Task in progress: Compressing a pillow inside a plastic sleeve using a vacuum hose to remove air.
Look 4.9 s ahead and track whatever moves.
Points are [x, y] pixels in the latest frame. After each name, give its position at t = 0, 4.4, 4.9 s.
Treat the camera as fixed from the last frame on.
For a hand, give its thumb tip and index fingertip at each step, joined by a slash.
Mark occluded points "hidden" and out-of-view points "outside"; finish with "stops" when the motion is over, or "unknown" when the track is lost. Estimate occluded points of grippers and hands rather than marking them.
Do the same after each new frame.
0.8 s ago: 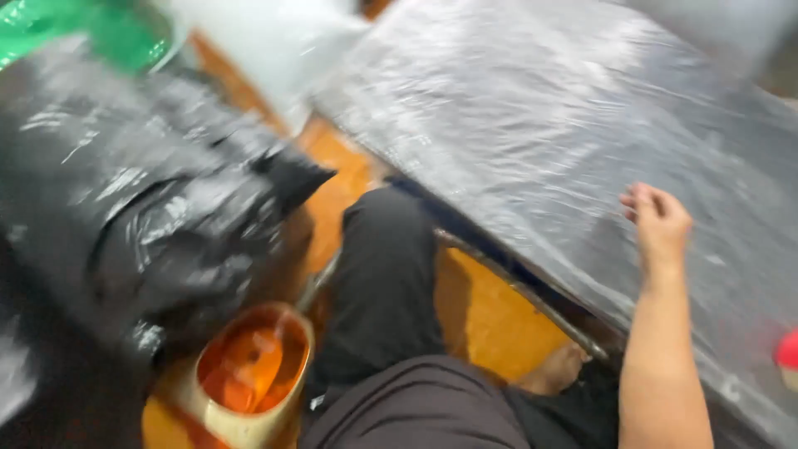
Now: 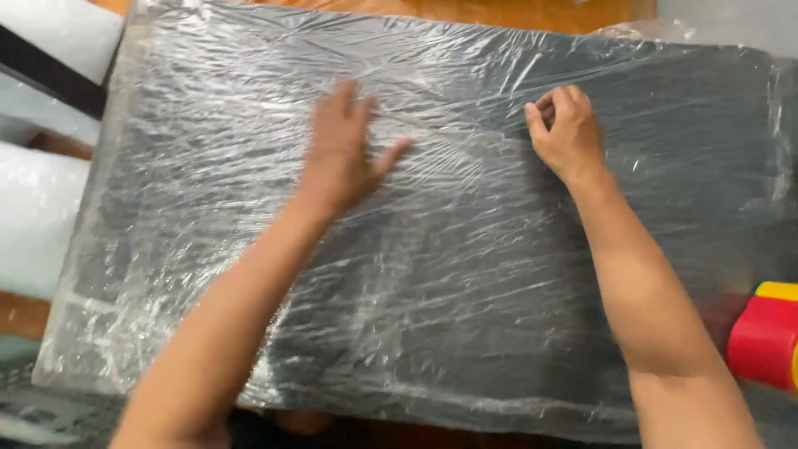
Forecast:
white pillow in clear plastic sleeve: hidden [478, 354] [338, 393]
right hand: [527, 113]/[540, 114] [528, 164]/[602, 218] [512, 441]/[535, 318]

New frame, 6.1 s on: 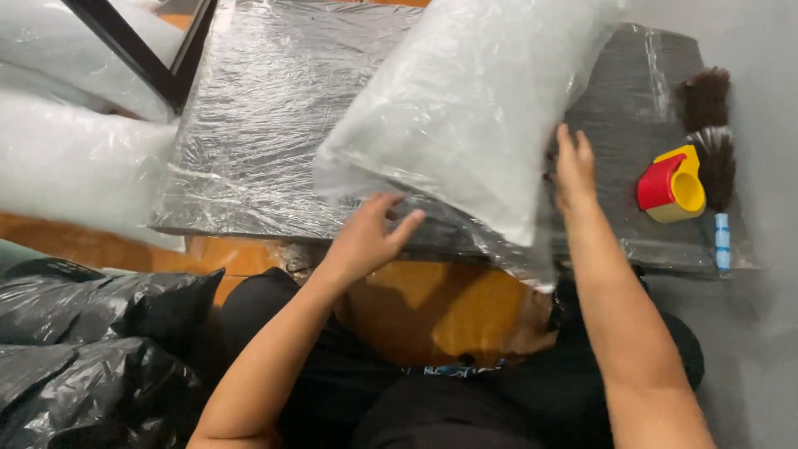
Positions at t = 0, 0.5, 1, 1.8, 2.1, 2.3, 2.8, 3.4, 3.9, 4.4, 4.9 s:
white pillow in clear plastic sleeve: [474, 100] [477, 89] [480, 89] [480, 72] [460, 76] [470, 73] [470, 71] [458, 79] [450, 73] [453, 77] [447, 67]
feather duster with blue handle: [712, 150] [712, 150] [712, 150] [712, 150] [712, 150] [712, 150] [705, 135] [759, 55] [606, 1] outside [571, 11]
left hand: [420, 217]/[391, 190] [380, 156]/[360, 163] [358, 182]/[353, 189] [404, 152]/[400, 151] [395, 158]/[386, 152] [399, 150]/[386, 148] [459, 218]/[453, 165] [447, 207]/[457, 224] [453, 219]/[457, 249] [455, 229]/[449, 262] [375, 133]/[339, 132]
right hand: [559, 120]/[577, 130] [562, 164]/[571, 163] [587, 177]/[580, 178] [548, 143]/[566, 124] [537, 150]/[568, 120] [537, 178]/[564, 134] [700, 235]/[717, 246] [733, 179]/[741, 182] [619, 101]/[633, 101] [620, 32]/[639, 41] [601, 132]/[596, 145]

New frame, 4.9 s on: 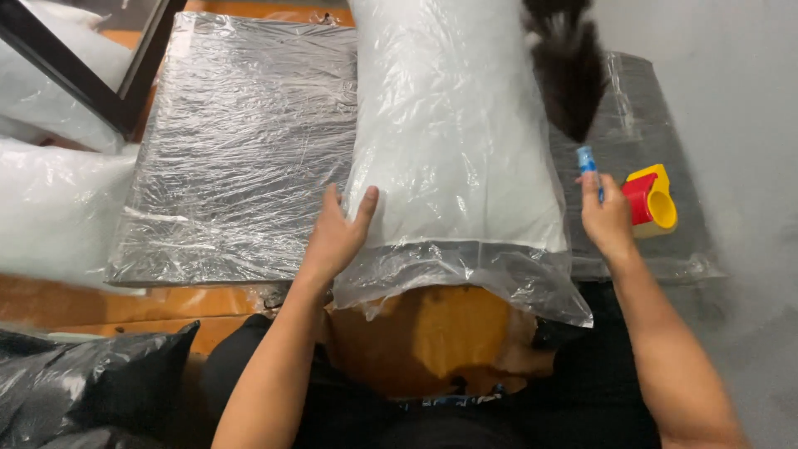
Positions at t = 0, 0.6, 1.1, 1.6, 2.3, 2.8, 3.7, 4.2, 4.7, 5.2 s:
white pillow in clear plastic sleeve: [449, 118] [449, 125] [449, 123] [452, 129] [453, 114] [430, 131] [432, 140] [411, 143] [409, 141] [385, 174]
feather duster with blue handle: [567, 60] [532, 51] [603, 67] [602, 97] [575, 85] [637, 86] [384, 282] [517, 147] [595, 112] [534, 110]
left hand: [377, 191]/[333, 184] [385, 213]/[358, 197] [376, 213]/[357, 199] [366, 190]/[344, 196] [456, 124]/[431, 129] [509, 288]/[514, 266] [311, 277]/[303, 280] [292, 275]/[266, 268] [457, 311]/[471, 305] [310, 364]/[309, 364]
right hand: [597, 172]/[590, 182] [597, 140]/[611, 135] [606, 128]/[617, 145] [611, 193]/[608, 202] [531, 207]/[514, 201] [605, 190]/[610, 193] [556, 292]/[551, 260] [582, 274]/[585, 254] [609, 207]/[616, 202] [600, 207]/[605, 196]

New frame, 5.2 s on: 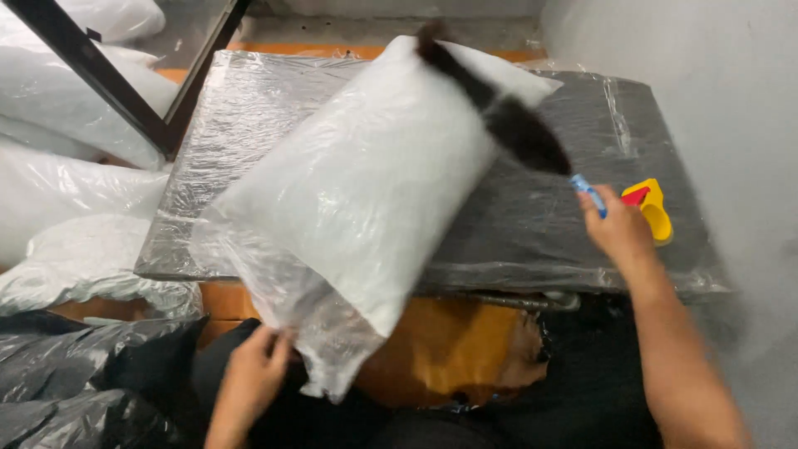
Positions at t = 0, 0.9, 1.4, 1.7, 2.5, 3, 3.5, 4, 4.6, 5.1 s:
white pillow in clear plastic sleeve: [374, 175] [389, 152] [386, 153] [390, 137] [392, 156] [399, 150] [419, 114] [421, 124] [437, 126] [446, 119]
feather duster with blue handle: [505, 115] [429, 78] [529, 54] [386, 221] [699, 155] [680, 188] [680, 188] [680, 188] [680, 188] [686, 183]
left hand: [300, 342]/[301, 344] [423, 288]/[410, 242] [428, 285]/[403, 234] [394, 257]/[347, 211] [353, 244]/[316, 211] [272, 168]/[238, 167] [346, 169]/[300, 149] [301, 192]/[287, 197] [298, 230]/[291, 225] [462, 293]/[470, 240]
right hand: [578, 205]/[584, 196] [543, 109]/[546, 98] [577, 134]/[590, 133] [524, 245]/[526, 229] [714, 242]/[725, 252] [517, 251]/[514, 230] [479, 170]/[473, 173] [494, 249]/[495, 253] [531, 283]/[525, 277] [671, 264]/[702, 265]

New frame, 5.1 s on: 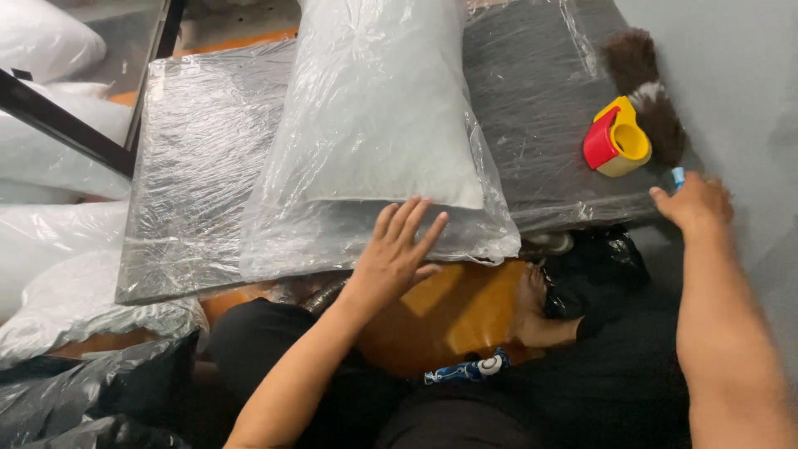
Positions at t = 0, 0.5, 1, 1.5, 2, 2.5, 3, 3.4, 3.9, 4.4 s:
white pillow in clear plastic sleeve: [380, 94] [374, 96] [360, 106] [364, 98] [346, 126] [337, 109] [340, 99] [361, 102] [360, 107] [384, 106]
feather duster with blue handle: [650, 106] [674, 75] [520, 98] [204, 182] [166, 87] outside [304, 126] [394, 126] [537, 72] [604, 36]
left hand: [439, 267]/[433, 212] [429, 265]/[441, 241] [278, 194]/[233, 193] [341, 222]/[310, 212] [336, 236]/[306, 215] [325, 230]/[300, 209] [300, 225]/[286, 217] [282, 228]/[276, 224] [224, 216]/[206, 211] [420, 217]/[430, 180]
right hand: [656, 192]/[687, 186] [683, 163]/[700, 169] [546, 161]/[553, 142] [374, 200]/[359, 180] [305, 109]/[297, 88] [338, 8]/outside [441, 83]/[442, 56] [524, 151]/[522, 125] [559, 173]/[563, 161] [601, 138]/[593, 148]

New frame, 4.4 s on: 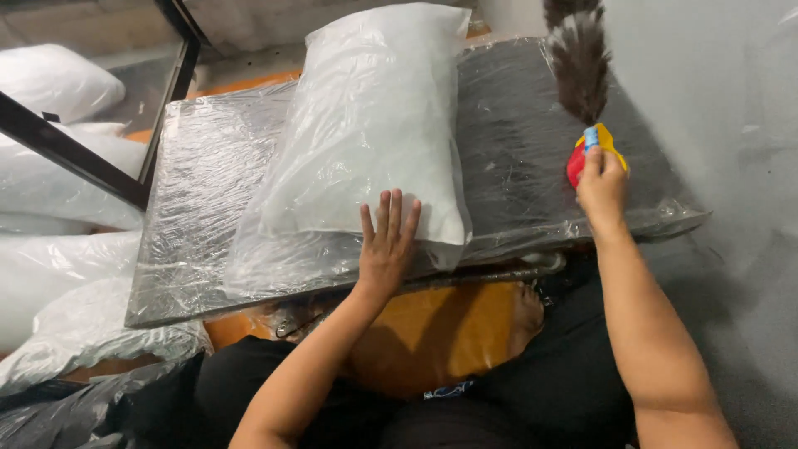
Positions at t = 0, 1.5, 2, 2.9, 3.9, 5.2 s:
white pillow in clear plastic sleeve: [374, 131] [290, 203] [299, 189] [318, 189] [335, 183] [325, 142]
feather duster with blue handle: [579, 60] [336, 189] [293, 222] [393, 113] [626, 137] [626, 137]
left hand: [412, 234]/[418, 198] [174, 335]/[209, 301] [207, 347]/[213, 330] [393, 315]/[360, 272] [165, 215]/[168, 225] [441, 292]/[432, 250]
right hand: [586, 153]/[580, 163] [466, 274]/[457, 243] [431, 322]/[418, 291] [517, 152]/[515, 127] [621, 194]/[647, 169] [415, 208]/[421, 205]

